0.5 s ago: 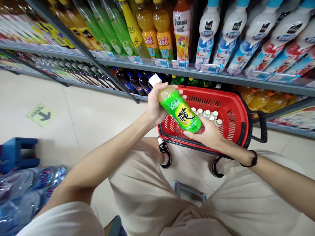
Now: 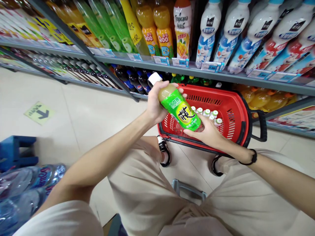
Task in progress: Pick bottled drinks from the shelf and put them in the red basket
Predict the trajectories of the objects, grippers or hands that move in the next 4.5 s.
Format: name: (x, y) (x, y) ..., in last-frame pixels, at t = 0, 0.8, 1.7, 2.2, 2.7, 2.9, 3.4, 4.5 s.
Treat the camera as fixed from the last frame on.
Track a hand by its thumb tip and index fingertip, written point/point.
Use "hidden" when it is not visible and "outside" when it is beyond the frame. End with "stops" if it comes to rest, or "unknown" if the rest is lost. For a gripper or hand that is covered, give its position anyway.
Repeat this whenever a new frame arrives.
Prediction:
left hand: (169, 78)/(175, 85) (169, 79)/(175, 86) (167, 77)/(174, 85) (169, 81)/(180, 91) (169, 79)/(179, 90) (169, 78)/(179, 90) (171, 76)/(180, 88) (179, 74)/(185, 86)
right hand: (183, 131)/(187, 117) (183, 131)/(186, 115) (183, 134)/(193, 122) (182, 139)/(193, 121) (182, 140)/(192, 121) (182, 140)/(193, 121) (180, 141)/(190, 122) (183, 134)/(188, 121)

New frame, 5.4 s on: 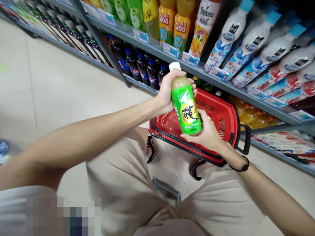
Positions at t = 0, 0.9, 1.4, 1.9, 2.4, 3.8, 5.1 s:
green-labeled juice bottle with white cap: (185, 102) (185, 107) (187, 107) (187, 106) (186, 109) (185, 108) (184, 120)
left hand: (185, 70)/(189, 82) (189, 77)/(189, 87) (194, 80)/(194, 87) (194, 79)/(193, 87) (190, 83)/(191, 89) (190, 87)/(191, 91) (194, 107)/(191, 108)
right hand: (179, 136)/(191, 112) (181, 137)/(186, 118) (182, 129)/(186, 117) (189, 128)/(185, 117) (185, 129)/(185, 121) (182, 135)/(185, 118) (195, 128)/(194, 127)

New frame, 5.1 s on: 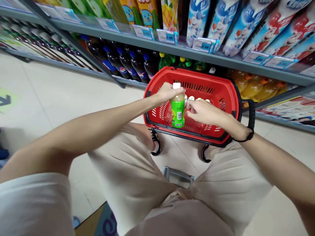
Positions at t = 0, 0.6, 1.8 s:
green-labeled juice bottle with white cap: (178, 107) (181, 109) (180, 114)
left hand: (185, 90)/(182, 93) (189, 96)/(183, 98) (188, 108)/(183, 107)
right hand: (188, 112)/(188, 112) (191, 108)/(190, 110) (191, 106)/(189, 105)

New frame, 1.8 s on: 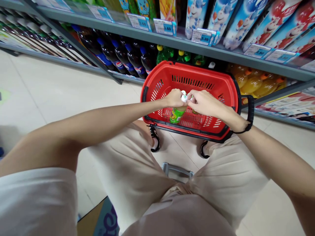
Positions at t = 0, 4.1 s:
green-labeled juice bottle with white cap: (179, 110) (218, 94)

